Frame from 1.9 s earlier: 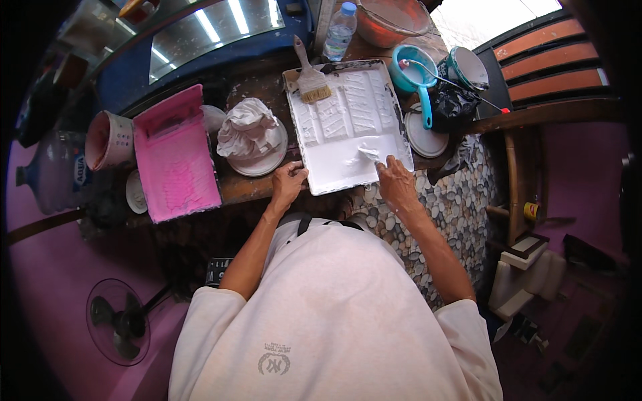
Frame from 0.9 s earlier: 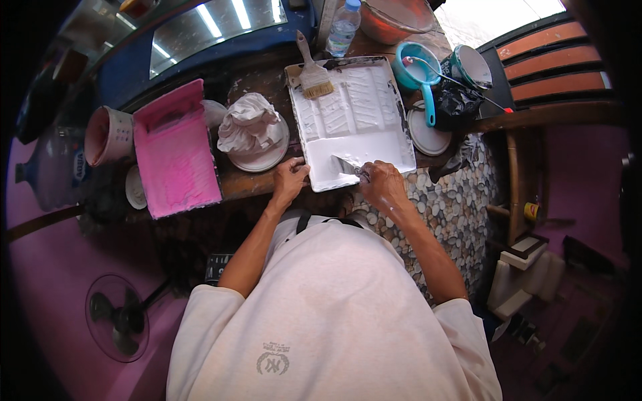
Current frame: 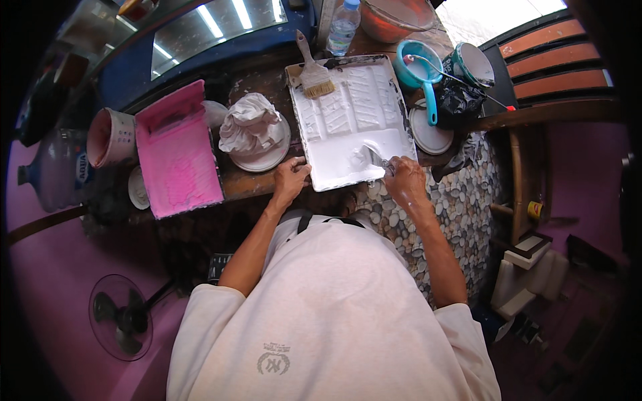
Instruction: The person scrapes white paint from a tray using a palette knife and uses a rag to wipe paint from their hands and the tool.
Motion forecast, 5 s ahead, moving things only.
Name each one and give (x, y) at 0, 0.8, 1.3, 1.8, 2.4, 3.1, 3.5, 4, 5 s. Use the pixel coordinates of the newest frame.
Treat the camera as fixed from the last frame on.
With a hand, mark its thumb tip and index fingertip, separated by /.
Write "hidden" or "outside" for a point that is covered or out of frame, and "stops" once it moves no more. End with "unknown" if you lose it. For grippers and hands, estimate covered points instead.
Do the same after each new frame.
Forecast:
metal palette knife: (382, 162) (357, 161) (352, 165) (349, 165) (370, 167) (393, 161) (390, 164) (373, 166) (376, 171)
right hand: (392, 167)/(392, 167) (370, 166)/(371, 165) (365, 170)/(364, 168) (362, 171)/(361, 168) (381, 171)/(382, 167) (401, 170)/(402, 165) (403, 172)/(401, 169) (389, 180)/(384, 172) (396, 180)/(392, 175)

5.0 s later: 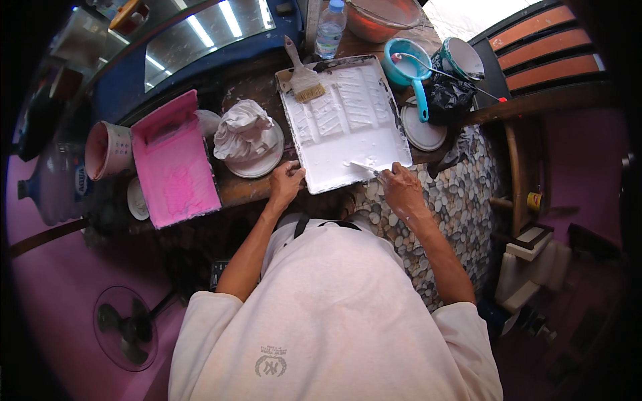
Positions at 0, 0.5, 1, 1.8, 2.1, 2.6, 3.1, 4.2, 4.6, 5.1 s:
metal palette knife: (371, 170) (395, 163) (391, 158) (377, 155) (366, 162) (386, 159) (366, 167) (353, 162) (372, 163) (385, 164)
right hand: (391, 179)/(388, 174) (405, 167)/(407, 163) (402, 163)/(400, 162) (389, 166)/(387, 162) (379, 176)/(376, 170) (392, 175)/(390, 167) (375, 188)/(373, 180) (369, 167)/(370, 161) (383, 166)/(385, 162) (400, 168)/(402, 163)

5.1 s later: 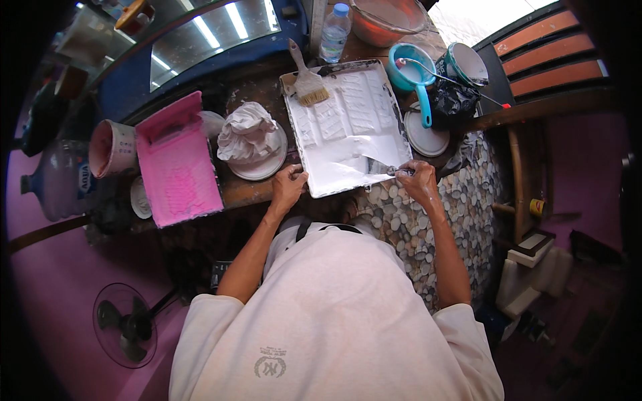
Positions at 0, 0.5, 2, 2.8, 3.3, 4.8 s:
metal palette knife: (387, 169) (393, 169) (392, 178) (385, 173) (374, 172) (367, 180)
left hand: (306, 172)/(303, 168) (295, 113)/(285, 105) (305, 76)/(301, 77) stops
right hand: (401, 173)/(403, 168) (400, 179)/(405, 171) (399, 192)/(405, 189) (388, 185)/(389, 184) (378, 186)/(378, 185) (369, 197)/(371, 195)

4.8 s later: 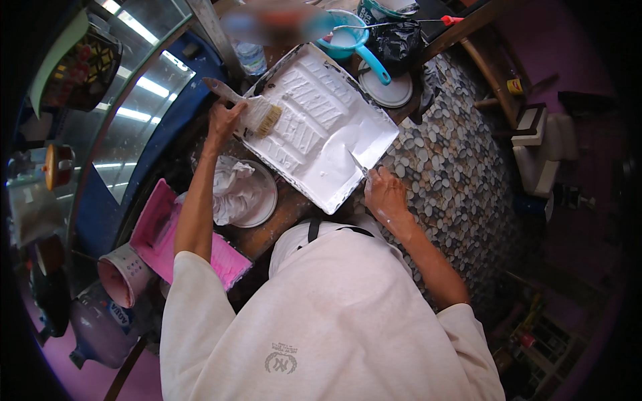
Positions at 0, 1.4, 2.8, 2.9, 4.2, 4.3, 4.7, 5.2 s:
metal palette knife: (361, 167) (339, 187) (358, 172) (362, 168) (358, 171) (351, 177) (366, 165) (360, 166)
right hand: (371, 182)/(372, 178) (356, 199)/(352, 188) (372, 180)/(372, 176) (372, 179)/(372, 176) (370, 182)/(370, 176) (370, 183)/(370, 177) (377, 177)/(377, 171) (372, 177)/(371, 175)

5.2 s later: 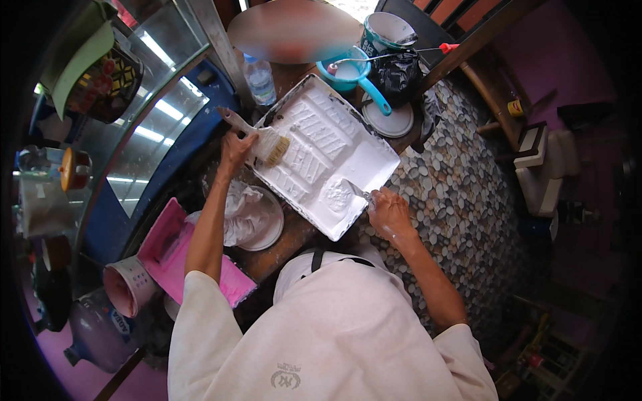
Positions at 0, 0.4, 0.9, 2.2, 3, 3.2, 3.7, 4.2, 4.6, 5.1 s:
metal palette knife: (363, 194) (358, 200) (351, 206) (362, 187) (356, 203) (359, 199) (356, 204) (367, 193) (372, 181) (371, 174)
right hand: (374, 205)/(373, 203) (371, 209)/(370, 200) (369, 212)/(368, 201) (374, 204)/(372, 200) (373, 207)/(373, 201) (374, 204)/(374, 196) (367, 210)/(368, 202) (381, 196)/(380, 189) (386, 188)/(386, 183) (385, 186)/(384, 182)

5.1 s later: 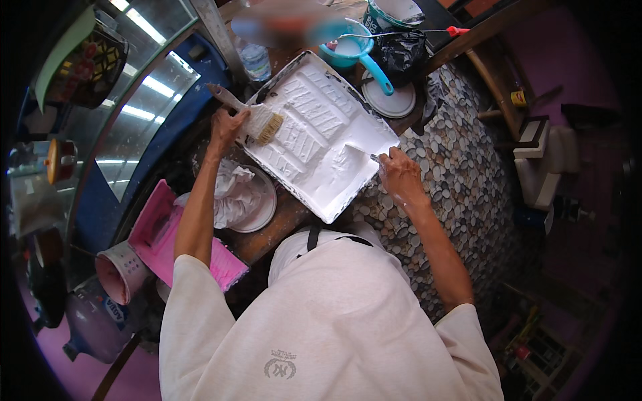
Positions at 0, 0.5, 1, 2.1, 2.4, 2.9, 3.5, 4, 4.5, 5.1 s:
metal palette knife: (369, 155) (364, 164) (369, 149) (381, 146) (364, 170) (337, 198) (353, 180) (365, 168) (353, 180) (357, 169)
right hand: (384, 169)/(382, 164) (378, 173)/(377, 171) (382, 157)/(383, 156) (389, 162)/(389, 160) (376, 185)/(377, 184) (351, 208)/(352, 205) (370, 185)/(372, 177) (375, 180)/(375, 180) (368, 187)/(368, 188) (372, 178)/(371, 175)

